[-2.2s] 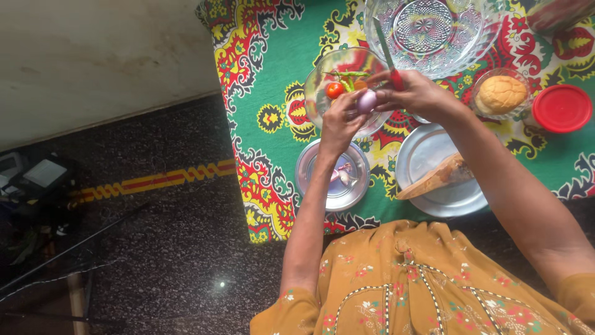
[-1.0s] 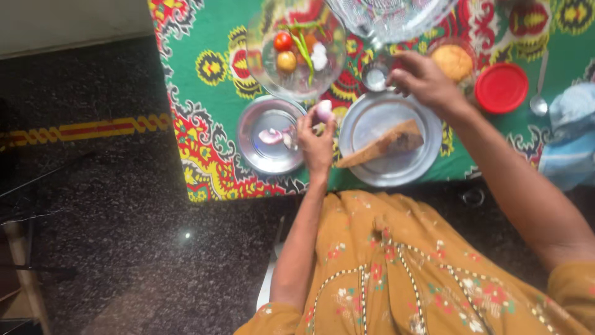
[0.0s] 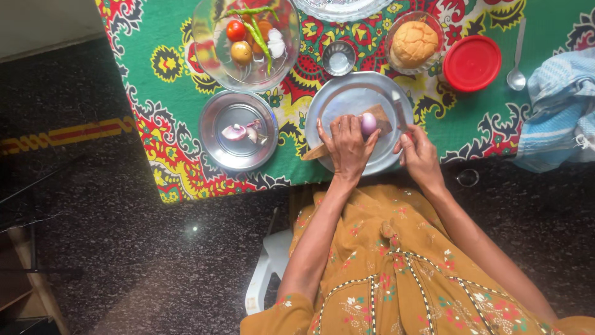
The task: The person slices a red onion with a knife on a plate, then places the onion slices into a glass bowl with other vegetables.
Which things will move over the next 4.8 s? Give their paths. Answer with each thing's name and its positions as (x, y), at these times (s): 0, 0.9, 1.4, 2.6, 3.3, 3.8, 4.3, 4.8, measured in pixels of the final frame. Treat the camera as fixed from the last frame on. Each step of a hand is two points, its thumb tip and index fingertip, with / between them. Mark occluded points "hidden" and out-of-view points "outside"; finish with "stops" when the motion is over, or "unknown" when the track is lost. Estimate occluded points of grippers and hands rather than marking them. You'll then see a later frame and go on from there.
peeled red onion: (367, 123) (366, 124) (364, 125) (364, 127) (359, 134) stops
red-handled knife: (402, 117) (388, 131) (387, 133) (379, 138) (417, 129) (411, 127) (403, 126) (399, 125)
tapered wooden cutting board: (355, 131) (355, 131) (355, 131) (355, 131) (357, 132) (353, 141) (349, 141) (347, 141)
left hand: (378, 133)/(358, 120) (373, 137)/(360, 115) (371, 138)/(358, 115) (370, 138)/(360, 117) (361, 151)/(342, 113) (336, 156)/(339, 135) (345, 162)/(337, 125) (340, 167)/(325, 121)
right hand: (403, 135)/(400, 126) (393, 145)/(391, 136) (393, 149)/(391, 145) (385, 152)/(387, 149) (409, 142)/(410, 142) (403, 144)/(405, 143) (400, 141)/(402, 138) (395, 139)/(398, 137)

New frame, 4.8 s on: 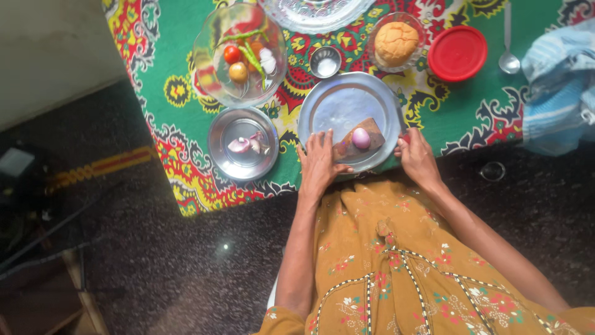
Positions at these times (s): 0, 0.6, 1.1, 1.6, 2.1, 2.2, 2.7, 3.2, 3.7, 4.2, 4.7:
peeled red onion: (361, 138) (361, 138) (368, 144) (366, 147) (358, 135) (355, 129) (350, 125) (352, 123) stops
red-handled knife: (403, 124) (390, 125) (409, 147) (394, 158) (409, 144) (405, 141) (371, 136) (370, 133) (368, 134) (368, 136) (364, 131)
tapered wooden cutting board: (348, 145) (341, 146) (353, 149) (354, 153) (348, 141) (345, 135) (337, 131) stops
left hand: (349, 171)/(328, 129) (343, 168)/(328, 123) (382, 156)/(367, 126) (376, 165)/(360, 131) (350, 156)/(345, 122) (346, 150)/(341, 115) (360, 136)/(342, 113) (358, 133)/(346, 114) stops
right hand: (399, 139)/(403, 136) (391, 143)/(396, 141) (412, 162)/(410, 161) (396, 175)/(395, 173) (405, 162)/(404, 160) (403, 160)/(401, 158) (377, 149)/(376, 149) (373, 145)/(375, 146) stops

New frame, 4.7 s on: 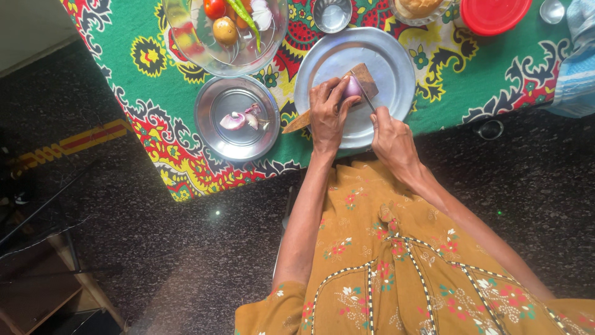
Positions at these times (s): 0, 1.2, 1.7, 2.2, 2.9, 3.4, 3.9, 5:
red-handled knife: (366, 99) (370, 102) (367, 99) (364, 98) (366, 103) (374, 118) (365, 98) (362, 95)
right hand: (373, 117)/(379, 119) (376, 119)/(379, 120) (372, 117)/(379, 120) (368, 115)/(376, 117) (370, 120)/(378, 121) (380, 138)/(388, 141) (369, 116)/(377, 118) (367, 115)/(375, 117)

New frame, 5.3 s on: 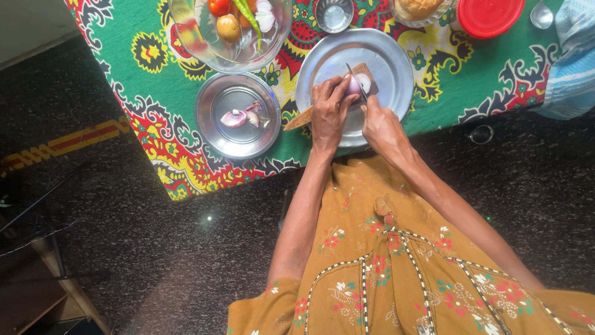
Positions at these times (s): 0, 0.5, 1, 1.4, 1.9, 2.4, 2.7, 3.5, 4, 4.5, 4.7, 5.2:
peeled red onion: (352, 86) (349, 85) (341, 87) (338, 91) (339, 91) (340, 91) (338, 95) (334, 88) stops
red-handled knife: (360, 88) (358, 101) (345, 98) (343, 101) (340, 100) (340, 101) (339, 102) (344, 113) stops
left hand: (357, 97)/(348, 75) (351, 97)/(343, 77) (340, 101)/(335, 79) (339, 105)/(334, 82) (340, 105)/(333, 81) (341, 106)/(334, 82) (339, 106)/(332, 85) (333, 98)/(326, 78) stops
right hand: (364, 107)/(372, 109) (364, 109)/(362, 114) (349, 116)/(353, 111) (347, 120)/(350, 115) (346, 121)/(349, 113) (345, 122)/(348, 113) (343, 124)/(346, 115) (357, 144)/(360, 136) (360, 144)/(363, 136) (359, 142)/(363, 136) (358, 141)/(363, 136) (356, 137)/(364, 137)

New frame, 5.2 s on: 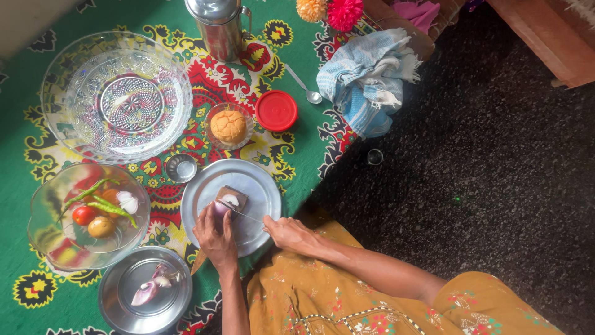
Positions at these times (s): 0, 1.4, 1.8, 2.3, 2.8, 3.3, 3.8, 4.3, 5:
red-handled knife: (247, 216) (244, 214) (247, 217) (245, 217) (253, 203) (241, 210) (236, 210) (250, 195) (239, 211)
right hand: (266, 229)/(272, 224) (262, 227)/(268, 221) (265, 228)/(261, 218) (268, 224)/(258, 214) (269, 215)/(262, 208) (253, 218)/(254, 217) (252, 219)/(251, 215) (263, 205)/(261, 204) (251, 218)/(253, 219)

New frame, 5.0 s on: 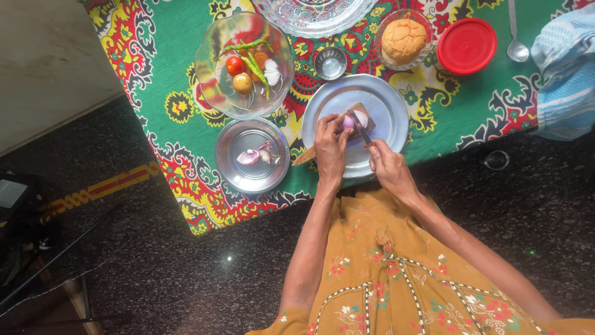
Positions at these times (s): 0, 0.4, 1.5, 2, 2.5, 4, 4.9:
right hand: (371, 147)/(370, 148) (371, 145)/(369, 149) (367, 147)/(369, 146) (366, 150)/(370, 151) (359, 144)/(363, 144) (371, 153)/(377, 154) (367, 145)/(373, 145)

